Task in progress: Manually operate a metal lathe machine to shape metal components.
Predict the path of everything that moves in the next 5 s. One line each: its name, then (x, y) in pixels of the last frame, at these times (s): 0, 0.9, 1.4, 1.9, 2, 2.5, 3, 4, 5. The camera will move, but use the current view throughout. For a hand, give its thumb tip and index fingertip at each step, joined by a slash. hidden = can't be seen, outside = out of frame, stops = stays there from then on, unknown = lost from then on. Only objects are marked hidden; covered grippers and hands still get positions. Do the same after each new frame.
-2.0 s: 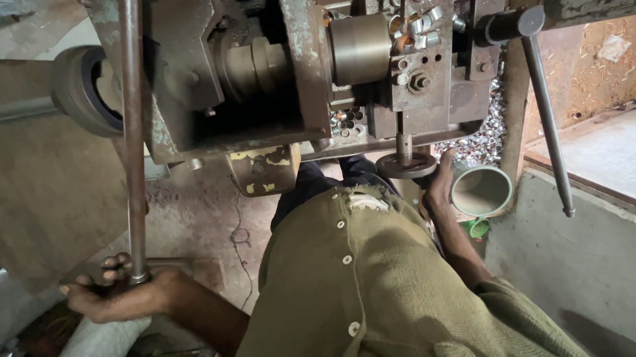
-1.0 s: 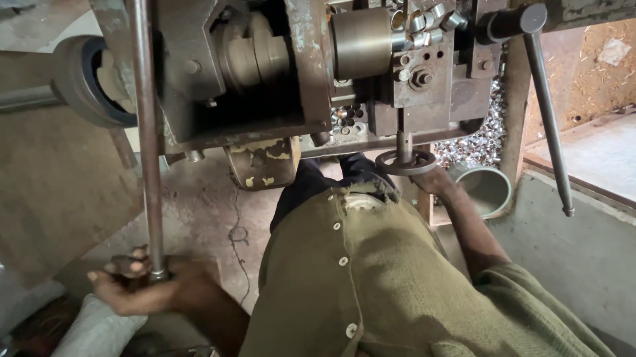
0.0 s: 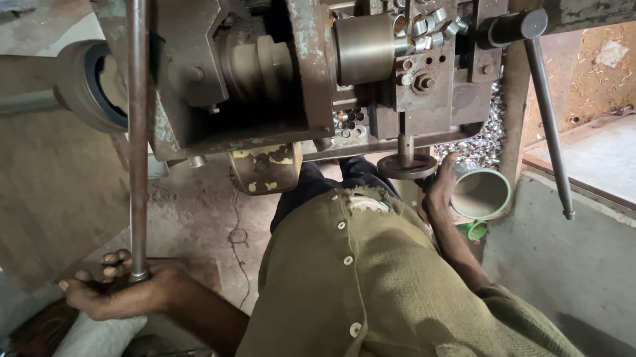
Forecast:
left hand: (74, 297)/(69, 271) (69, 291)/(87, 268) (108, 279)/(70, 278) (105, 279)/(73, 276) (91, 300)/(67, 280) (76, 302)/(68, 275) (75, 299)/(75, 272) (68, 291)/(85, 270) (74, 298)/(76, 271)
right hand: (457, 157)/(424, 159) (422, 171)/(414, 175) (385, 168)/(386, 169) (385, 182)/(383, 171) (418, 171)/(399, 180) (457, 155)/(422, 158) (376, 175)/(381, 174) (420, 174)/(411, 168) (457, 153)/(422, 157)

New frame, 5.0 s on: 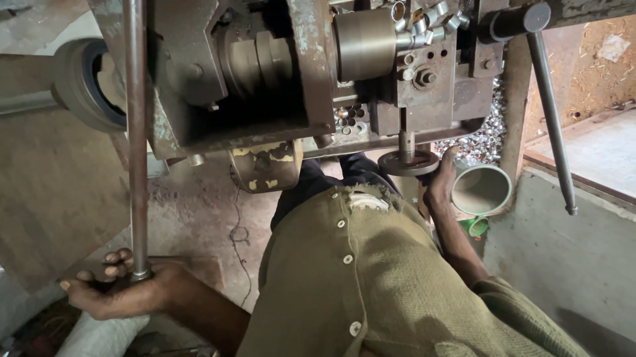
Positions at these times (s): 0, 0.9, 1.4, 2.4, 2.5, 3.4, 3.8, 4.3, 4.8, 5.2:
long steel lathe lever: (137, 137) (150, 136) (139, 135) stops
left hand: (75, 296)/(76, 269) (135, 261)/(106, 268) (91, 289)/(72, 277) (69, 297)/(80, 272) (86, 292)/(68, 279) (116, 263)/(89, 278) (77, 303)/(69, 273) (84, 290)/(71, 277) (69, 293)/(78, 274) (106, 265)/(76, 273)
right hand: (458, 152)/(423, 156) (387, 173)/(387, 172) (420, 175)/(414, 173) (457, 152)/(423, 155) (456, 153)/(422, 156) (390, 164)/(378, 162) (416, 172)/(415, 155) (457, 156)/(422, 157) (457, 152)/(419, 157) (386, 165)/(386, 162)

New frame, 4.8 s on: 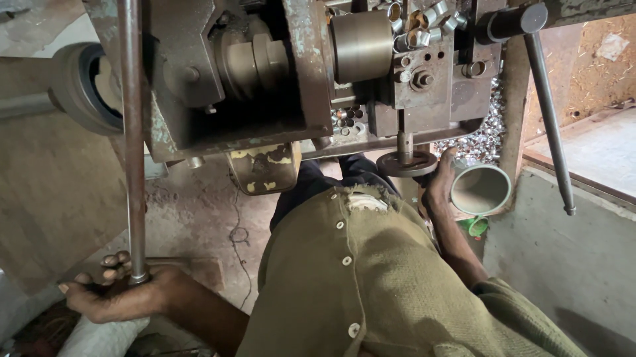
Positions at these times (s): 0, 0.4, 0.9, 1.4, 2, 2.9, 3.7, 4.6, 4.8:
long steel lathe lever: (134, 139) (136, 135) (147, 137) (133, 137) (136, 138) (133, 138) (132, 136) (136, 139) (137, 138)
left hand: (67, 296)/(76, 277) (105, 267)/(74, 275) (141, 258)/(97, 278) (70, 300)/(76, 274) (80, 307)/(70, 277) (67, 291)/(85, 275) (62, 298)/(82, 273) (69, 292)/(85, 273) (77, 301)/(74, 276)
right hand: (456, 152)/(418, 156) (385, 164)/(385, 162) (400, 167)/(386, 165) (413, 167)/(408, 158) (458, 154)/(421, 155) (424, 171)/(417, 172) (420, 172)/(410, 167) (459, 155)/(424, 158) (454, 155)/(420, 159)

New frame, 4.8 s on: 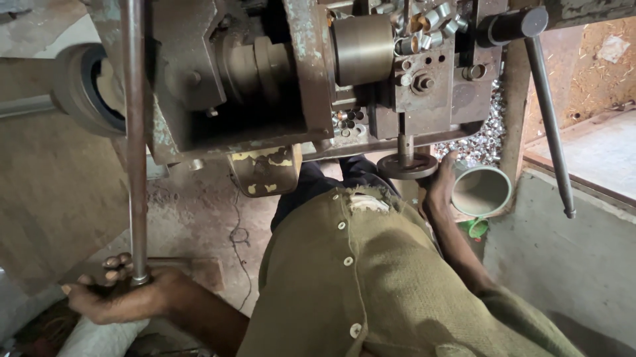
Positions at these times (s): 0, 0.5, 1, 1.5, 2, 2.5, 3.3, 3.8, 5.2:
long steel lathe lever: (136, 139) (138, 137) (137, 134) (137, 136) (137, 141) (141, 138) (149, 138) (139, 135) (135, 128)
left hand: (75, 302)/(73, 277) (71, 296)/(83, 276) (104, 274)/(73, 283) (99, 286)/(69, 280) (70, 299)/(79, 276) (89, 294)/(74, 279) (125, 266)/(90, 279) (92, 294)/(68, 279) (64, 280)/(92, 270)
right hand: (453, 157)/(419, 160) (419, 178)/(414, 177) (394, 175)/(381, 167) (400, 176)/(398, 164) (457, 153)/(422, 156) (429, 162)/(408, 166) (399, 171)/(390, 163) (393, 171)/(389, 161) (393, 164)/(392, 161)

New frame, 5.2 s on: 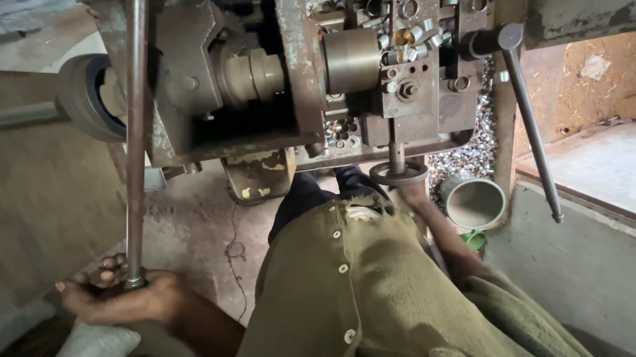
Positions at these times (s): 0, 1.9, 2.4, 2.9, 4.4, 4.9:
long steel lathe lever: (135, 143) hidden hidden (124, 269) (177, 125) (183, 128)
right hand: (386, 176)/(385, 173) (304, 212)/(292, 162) (295, 187)/(291, 147) (310, 185)/(309, 158) outside outside

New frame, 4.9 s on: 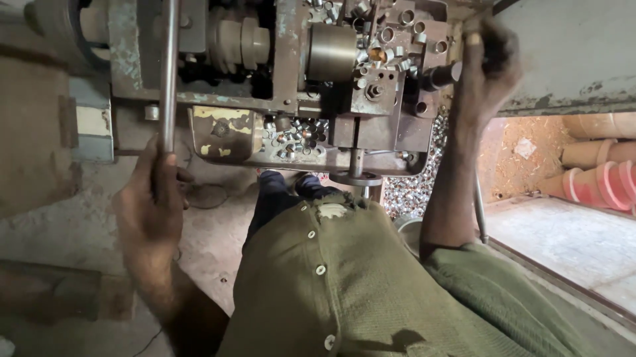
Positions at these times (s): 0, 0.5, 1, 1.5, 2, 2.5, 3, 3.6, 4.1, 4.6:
long steel lathe lever: (169, 91) (152, 92) (149, 102) (153, 104) (156, 105) (154, 106) (157, 107) (163, 109) (161, 107) (165, 132)
small shiny metal ring: hidden hidden hidden hidden hidden (374, 48) (373, 54) (389, 79) (406, 105) (381, 130)
left hand: (171, 156)/(161, 131) (162, 170)/(152, 148) (154, 171)/(147, 148) (157, 171)/(153, 151) (160, 172)/(153, 152) (159, 172)/(149, 151) (161, 170)/(149, 147) (165, 169)/(156, 144) (165, 175)/(150, 156) (132, 230)/(122, 221)
right hand: (465, 38)/(473, 25) (380, 128)/(416, 64) (390, 94)/(389, 45) (387, 82)/(382, 36) (373, 71)/(370, 30) (369, 60)/(373, 33) (372, 54)/(371, 38) (388, 55)/(389, 41) (404, 124)/(408, 89) (381, 145)/(390, 110)

